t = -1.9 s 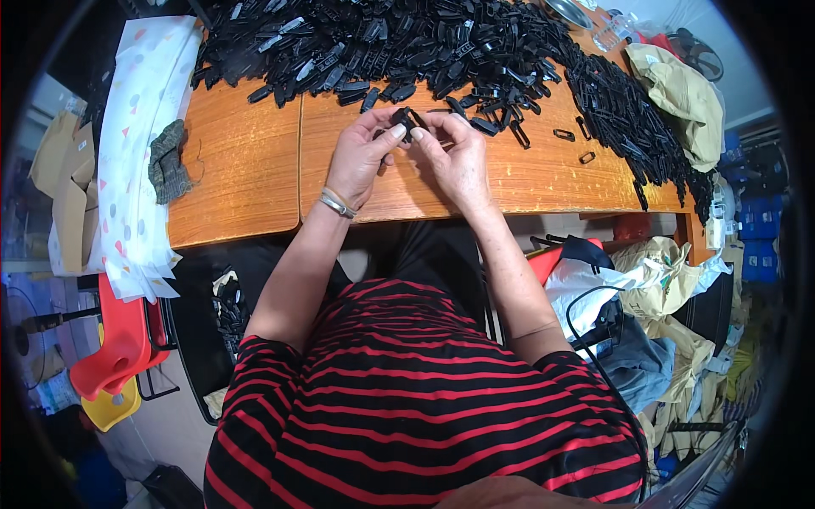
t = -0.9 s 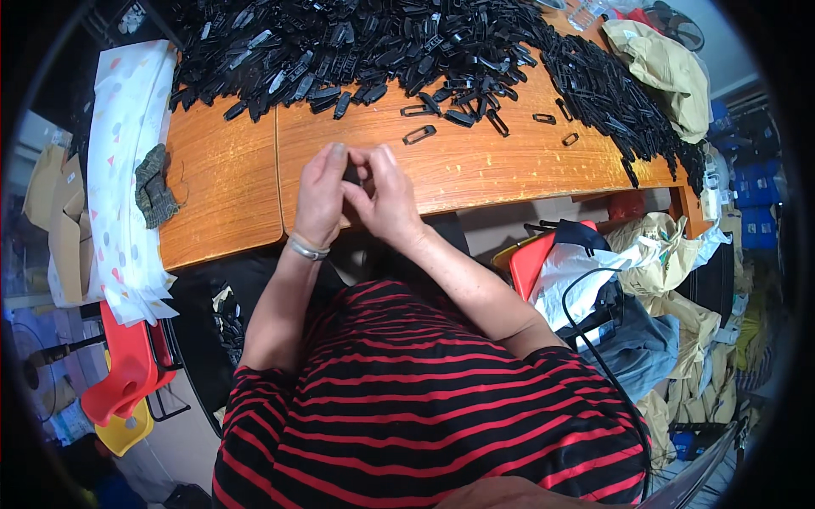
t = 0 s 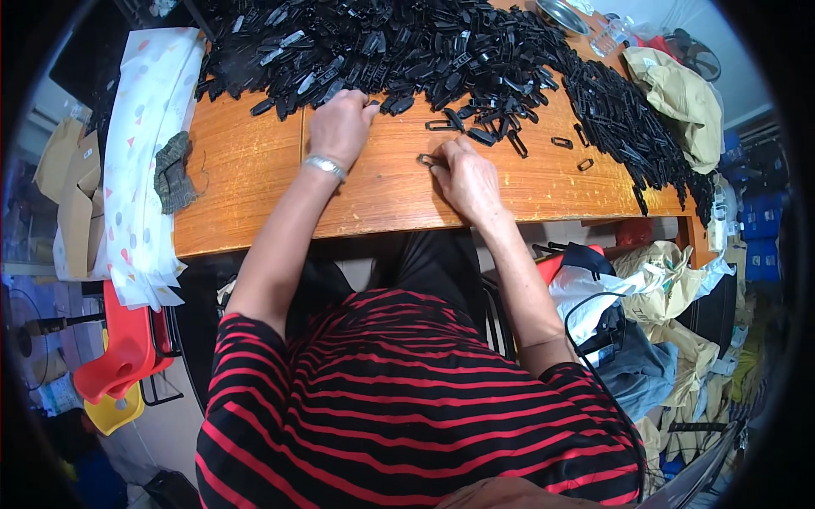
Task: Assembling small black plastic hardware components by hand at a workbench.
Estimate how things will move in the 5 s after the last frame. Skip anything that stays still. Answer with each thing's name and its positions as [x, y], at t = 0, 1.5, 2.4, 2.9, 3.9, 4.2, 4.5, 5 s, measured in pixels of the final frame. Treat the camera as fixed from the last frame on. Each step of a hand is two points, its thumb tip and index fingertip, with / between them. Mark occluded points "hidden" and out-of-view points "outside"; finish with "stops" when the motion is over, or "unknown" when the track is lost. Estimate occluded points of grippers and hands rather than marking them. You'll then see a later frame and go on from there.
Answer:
black plastic clip body: [371, 104] [386, 158] hidden hidden hidden hidden hidden hidden
black plastic clip body: [401, 106] [401, 106] [408, 103] [389, 122] [381, 135] [391, 140] [394, 140] [390, 160]
black plastic slotted frame: [441, 125] [441, 125] [440, 128] [419, 133] [401, 146] [412, 138] [407, 146] hidden
left hand: [373, 104]/[363, 102] [391, 153]/[398, 141] [389, 106]/[400, 100] [397, 124]/[389, 107] [389, 138]/[390, 125] [390, 144]/[390, 129] [392, 148]/[393, 129] [391, 155]/[400, 146]
right hand: [438, 167]/[442, 157] [394, 168]/[412, 141] [440, 130]/[440, 119] [416, 138]/[426, 132] [402, 154]/[410, 146] [410, 150]/[417, 137] [406, 154]/[412, 138] [396, 173]/[415, 143]

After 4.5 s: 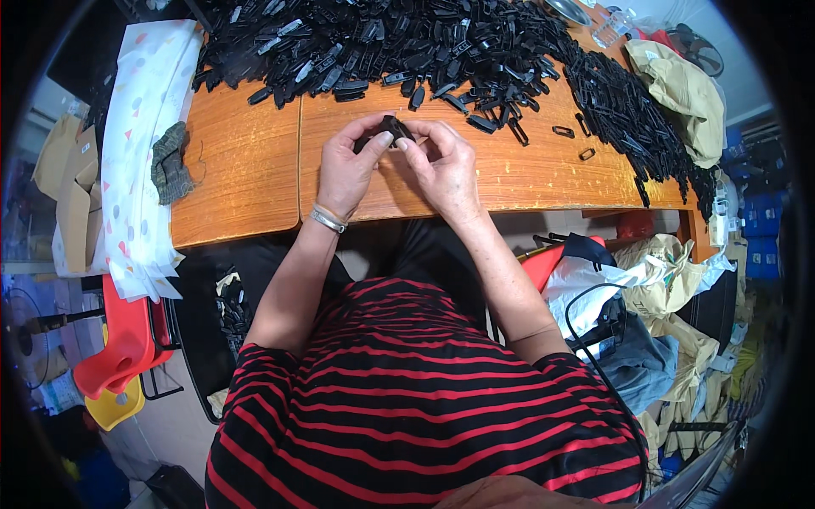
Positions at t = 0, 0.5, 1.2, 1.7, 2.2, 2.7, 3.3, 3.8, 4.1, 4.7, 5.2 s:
black plastic clip body: [390, 127] [387, 147] hidden hidden hidden hidden hidden hidden hidden hidden hidden
black plastic clip body: [481, 123] [481, 123] [482, 123] [425, 141] [421, 140] [407, 142] [408, 139] [411, 137] [410, 141] [405, 154] hidden
black plastic slotted frame: [455, 102] [455, 102] [455, 102] [455, 102] [441, 98] [453, 128] [428, 136] [422, 142] [423, 149] hidden hidden
black plastic slotted frame: [518, 131] [518, 131] [518, 131] [518, 131] [518, 131] [518, 131] [518, 131] [518, 131] [518, 131] [518, 131] [477, 133]
left hand: [388, 135]/[389, 116] [388, 142]/[397, 133] [227, 231]/[227, 221] [415, 152]/[419, 136] [416, 147]/[418, 132] [403, 143]/[398, 134] [405, 144]/[407, 132] [409, 144]/[410, 132] [410, 149]/[413, 135] [398, 129]/[412, 149] [405, 95]/[419, 88]
right hand: [403, 141]/[409, 126] [393, 160]/[411, 130] [475, 131]/[484, 118] [420, 145]/[426, 133] [436, 104]/[449, 105] [453, 143]/[457, 135] [431, 147]/[439, 140] [423, 153]/[430, 141] [420, 155]/[428, 142] [394, 168]/[407, 148] [501, 109]/[508, 105]

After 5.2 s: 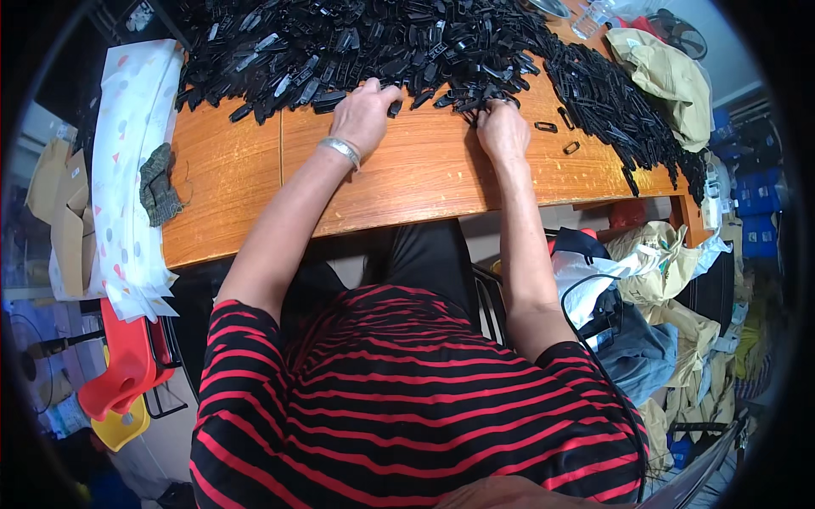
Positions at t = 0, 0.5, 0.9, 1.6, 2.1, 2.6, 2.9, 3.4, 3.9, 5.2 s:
black plastic clip body: [395, 107] [368, 138] [366, 142] [367, 142] [381, 143] [377, 143] [383, 140] [370, 158] [337, 169] hidden
black plastic slotted frame: [456, 135] [413, 143] [404, 141] [407, 130] [392, 142] [399, 139] [392, 144] hidden hidden hidden
black plastic clip body: hidden hidden hidden hidden hidden [327, 97] [327, 97] [327, 97] [327, 97] [320, 114]
left hand: [382, 101]/[396, 93] [354, 132]/[354, 130] [366, 149]/[364, 135] [369, 151]/[366, 137] [380, 146]/[386, 138] [374, 146]/[380, 136] [379, 150]/[381, 133] [378, 155]/[384, 142] [337, 134]/[348, 156] [331, 120]/[314, 126]
right hand: [480, 108]/[487, 103] [436, 134]/[437, 120] [414, 140]/[416, 130] [417, 141]/[417, 136] [401, 144]/[397, 131] [398, 152]/[401, 135] [394, 157]/[399, 139] [382, 171]/[392, 146] [363, 173]/[369, 148] [408, 145]/[409, 139]

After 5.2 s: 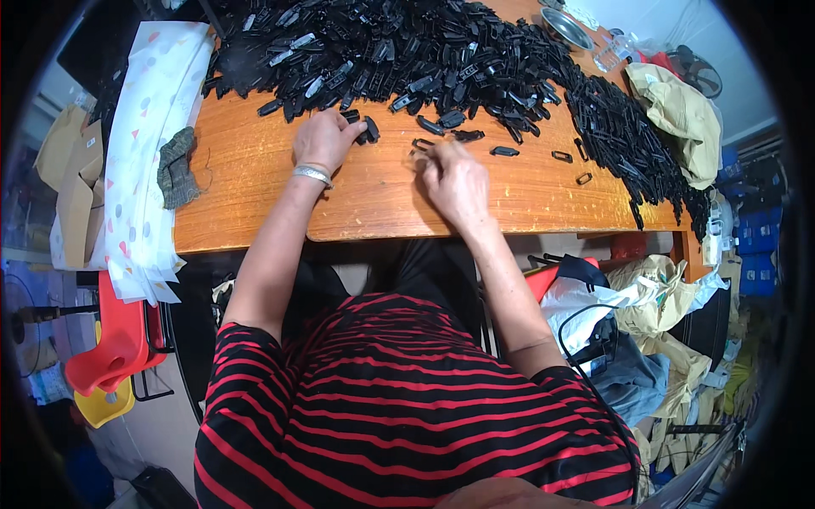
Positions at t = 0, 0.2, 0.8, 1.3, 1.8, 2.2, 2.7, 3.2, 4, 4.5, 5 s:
black plastic clip body: [350, 118] [368, 134] [393, 149] [392, 157] [389, 185] [392, 193] hidden hidden hidden hidden hidden
black plastic slotted frame: [419, 155] [410, 169] [406, 151] [404, 163] hidden hidden hidden hidden hidden hidden hidden
black plastic clip body: [371, 129] [382, 129] [382, 129] [382, 129] [382, 129] [382, 129] [382, 129] [382, 129] [385, 148] [401, 152] [411, 162]
black plastic slotted frame: [424, 144] [424, 144] [424, 144] [424, 144] [424, 144] [424, 144] [424, 144] [429, 145] [425, 163] [424, 159] [421, 168]
left hand: [359, 126]/[341, 130] [369, 138]/[357, 134] [389, 157]/[392, 145] [394, 163]/[396, 146] [383, 169]/[396, 175] [399, 200]/[401, 177] [312, 214]/[323, 221] [231, 254]/[223, 254] [380, 144]/[378, 138] [397, 161]/[398, 149] [410, 173]/[412, 158]
right hand: [433, 160]/[434, 154] [420, 172]/[423, 162] [406, 161]/[412, 152] [398, 174]/[407, 158] [375, 193]/[381, 165] [378, 198]/[374, 163] [354, 234]/[343, 195] [431, 148]/[432, 133] [431, 158]/[438, 157] [422, 168]/[431, 159] [420, 176]/[426, 162]

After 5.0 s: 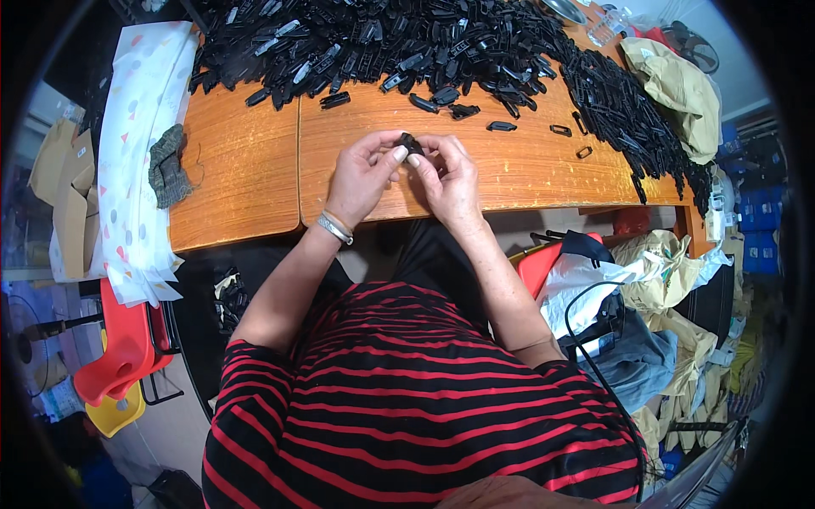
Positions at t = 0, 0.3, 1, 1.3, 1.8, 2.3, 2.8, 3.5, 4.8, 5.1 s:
black plastic clip body: [444, 95] [444, 95] [444, 95] [444, 95] [446, 103] [424, 114] [427, 115] [425, 121] hidden hidden
black plastic slotted frame: [465, 111] [465, 111] [463, 110] [469, 115] [461, 125] [448, 106] [445, 119] [439, 127] hidden hidden
black plastic slotted frame: [424, 103] [424, 103] [423, 106] [431, 130] [432, 136] hidden hidden hidden [417, 128] [412, 146]
left hand: [405, 154]/[406, 139] [395, 153]/[401, 157] [420, 106]/[419, 95] [437, 125]/[433, 115] [436, 108]/[429, 97] [439, 122]/[428, 113] [426, 122]/[431, 117] [424, 131]/[424, 113] [294, 162]/[289, 149] [339, 103]/[334, 88]
right hand: [414, 157]/[420, 142] [391, 178]/[411, 148] [462, 113]/[469, 98] [478, 106]/[486, 105] [455, 135]/[466, 123] [450, 114]/[455, 106] [441, 130]/[446, 117] [432, 141]/[440, 127] [414, 138]/[421, 117] [405, 161]/[409, 142]

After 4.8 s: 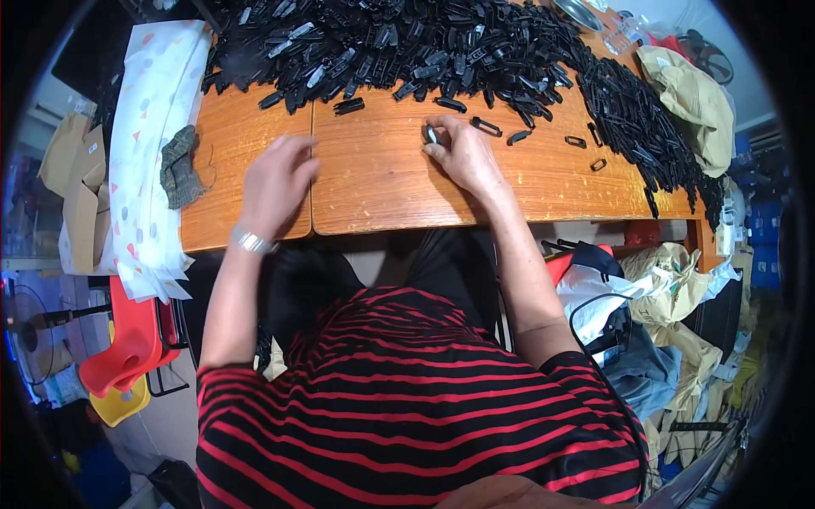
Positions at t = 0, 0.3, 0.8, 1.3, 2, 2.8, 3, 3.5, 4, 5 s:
black plastic clip body: [349, 106] [355, 104] [411, 132] [412, 136] [411, 168] hidden hidden hidden hidden hidden
black plastic slotted frame: [432, 135] [426, 154] [428, 128] [425, 140] hidden hidden hidden hidden hidden hidden
black plastic clip body: hidden hidden hidden hidden hidden [394, 115] [398, 128] [411, 132] [427, 157] [415, 141]
black plastic slotted frame: [485, 126] [485, 126] [485, 126] [485, 126] [485, 126] [464, 138] [433, 128] [443, 137] [455, 133] [434, 142]
left hand: [307, 167]/[303, 154] [353, 107]/[350, 92] [406, 137]/[405, 129] [407, 146]/[409, 130] [412, 147]/[421, 166] [395, 119]/[385, 111] [414, 133]/[409, 116] [414, 136]/[415, 123] [421, 156]/[426, 149] [416, 146]/[420, 128]
right hand: [428, 146]/[436, 124] [419, 169]/[423, 150] [428, 132]/[433, 126] [421, 150]/[426, 138] [392, 184]/[414, 158] [457, 144]/[469, 138] [430, 140]/[443, 130] [433, 147]/[442, 142] [437, 137]/[438, 141] [431, 154]/[434, 141]

